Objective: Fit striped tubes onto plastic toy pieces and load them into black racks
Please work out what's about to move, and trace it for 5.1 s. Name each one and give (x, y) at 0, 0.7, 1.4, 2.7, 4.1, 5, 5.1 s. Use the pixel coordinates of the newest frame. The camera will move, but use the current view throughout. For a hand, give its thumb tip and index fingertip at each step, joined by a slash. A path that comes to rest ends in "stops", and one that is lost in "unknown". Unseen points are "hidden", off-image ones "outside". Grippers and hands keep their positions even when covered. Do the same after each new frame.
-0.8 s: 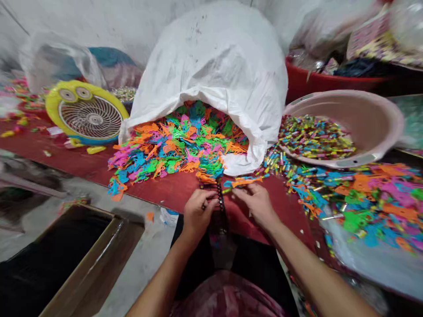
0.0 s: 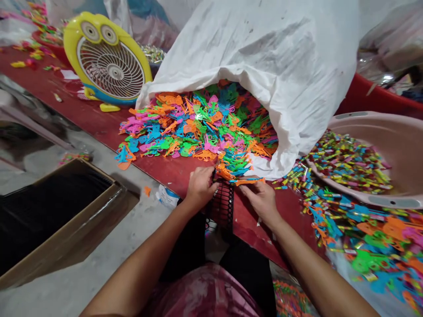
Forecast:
black plastic rack: (223, 195) (224, 195) (222, 192) (235, 194) (231, 189) stops
orange and blue toy pieces: (246, 181) (240, 181) (228, 178) hidden hidden hidden hidden
blue and pink toy pieces: hidden hidden hidden (392, 252) (208, 184) (218, 183) (218, 184)
right hand: (241, 186)/(239, 182) (235, 184)/(234, 185) (233, 184)/(233, 186) (398, 262)/(382, 258) (247, 212)/(243, 206) stops

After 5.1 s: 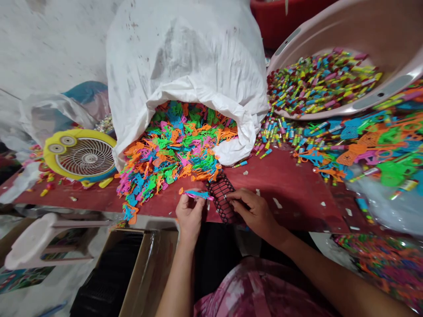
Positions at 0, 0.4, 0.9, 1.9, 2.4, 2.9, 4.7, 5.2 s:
black plastic rack: (217, 188) (217, 188) (220, 186) (224, 187) (224, 187) (220, 187) (225, 183) (240, 191)
blue and pink toy pieces: (197, 194) (197, 186) (200, 184) (201, 183) (201, 183) (205, 181) (253, 175) (267, 189)
left hand: (205, 196)/(199, 191) (207, 189)/(199, 192) (209, 188)/(201, 191) (208, 188)/(204, 192) (208, 187)/(205, 192) (211, 186)/(207, 189) (206, 185)/(201, 167) (222, 204)/(208, 193)
right hand: (235, 201)/(227, 199) (235, 201)/(227, 199) (238, 199)/(230, 199) (242, 198)/(233, 196) (243, 194)/(237, 187) (231, 210)/(228, 188) (233, 189)/(236, 185) (242, 205)/(246, 208)

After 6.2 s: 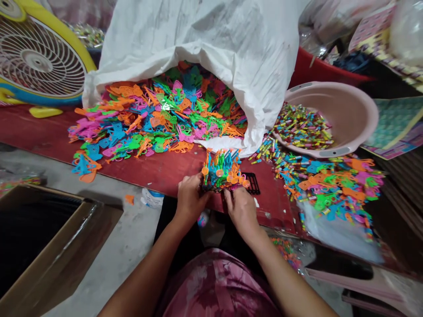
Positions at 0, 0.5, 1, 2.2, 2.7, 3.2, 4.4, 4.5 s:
black plastic rack: (230, 184) (230, 183) (231, 185) (217, 172) (231, 171) (231, 171) (216, 183) (215, 184)
blue and pink toy pieces: (235, 185) (231, 184) (228, 178) (215, 165) (226, 162) (226, 162) (209, 172) (208, 171)
orange and pink toy pieces: hidden hidden hidden (317, 182) (303, 192) (242, 208) (258, 178) (257, 180)
left hand: (211, 190)/(206, 184) (213, 192)/(206, 186) (219, 190)/(202, 169) (206, 175)/(196, 158) (209, 192)/(210, 180) (233, 199)/(235, 196) (206, 177)/(208, 170) (209, 176)/(213, 168)
right hand: (227, 190)/(227, 193) (226, 192)/(225, 192) (225, 193)/(223, 193) (320, 182)/(316, 183) (309, 188)/(304, 190) (262, 200)/(248, 196) (246, 186)/(244, 190) (245, 186)/(243, 188)

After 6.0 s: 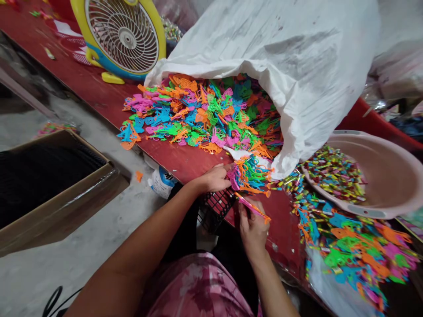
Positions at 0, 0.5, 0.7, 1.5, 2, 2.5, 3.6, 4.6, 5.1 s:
black plastic rack: (223, 197) (225, 196) hidden hidden hidden (250, 198) (244, 200) (252, 199) (248, 198)
orange and pink toy pieces: (252, 208) (248, 203) (256, 207) (247, 187) (247, 196) (251, 186) (231, 173) (233, 178) (238, 181)
left hand: (232, 183)/(242, 173) (220, 173)/(228, 153) (257, 214)/(263, 206) (260, 195)/(259, 192) (260, 201)/(263, 198) (267, 202)/(275, 192) (236, 183)/(234, 167) (235, 186)/(226, 184) (239, 187)/(237, 167)
right hand: (243, 207)/(239, 199) (241, 203)/(238, 201) (244, 204)/(238, 204) (239, 195)/(236, 198) (241, 196)/(237, 197) (241, 196)/(239, 197) (239, 195)/(240, 196) (329, 270)/(329, 273) (310, 250)/(303, 250)

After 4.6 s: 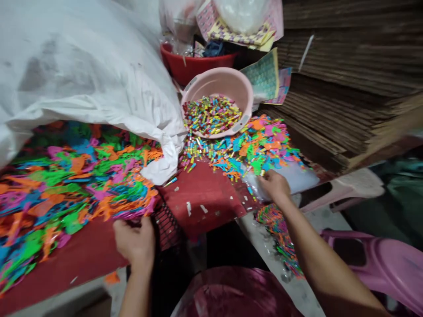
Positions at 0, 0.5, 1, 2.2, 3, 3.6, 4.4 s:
black plastic rack: (159, 214) (158, 215) (160, 217) (169, 209) (169, 208) (168, 206) hidden
orange and pink toy pieces: (135, 212) (145, 208) (151, 207) hidden hidden hidden hidden
green and blue toy pieces: (258, 167) (235, 182) (188, 198) (179, 193) (174, 197) (168, 200) hidden
left hand: (146, 215)/(133, 226) (147, 213)/(133, 199) (151, 215)/(130, 199) (156, 229)/(147, 226) (154, 231)/(146, 229) (148, 232)/(149, 231) unknown
right hand: (261, 178)/(264, 178) (222, 196)/(227, 196) (178, 218)/(181, 216) (173, 213)/(182, 217) (173, 214)/(180, 216) (175, 217)/(171, 218) (245, 169)/(251, 172)

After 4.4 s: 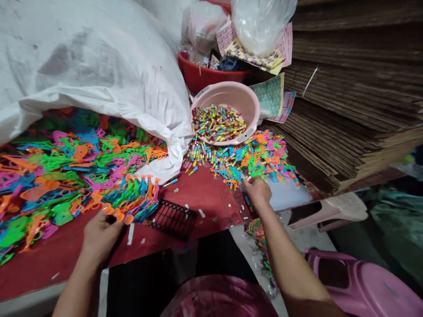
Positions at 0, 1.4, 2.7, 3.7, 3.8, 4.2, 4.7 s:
black plastic rack: hidden (159, 213) hidden (140, 227) (145, 230) (150, 242) (145, 239)
green toy pieces with orange tip: hidden (181, 189) (165, 207) (156, 203) (156, 203) (146, 205) (150, 205)
right hand: (246, 179)/(251, 182) (179, 200)/(184, 201) (156, 219)/(156, 219) (152, 216)/(153, 212) (152, 215)/(152, 209) (153, 214)/(153, 210) (149, 215)/(152, 215)

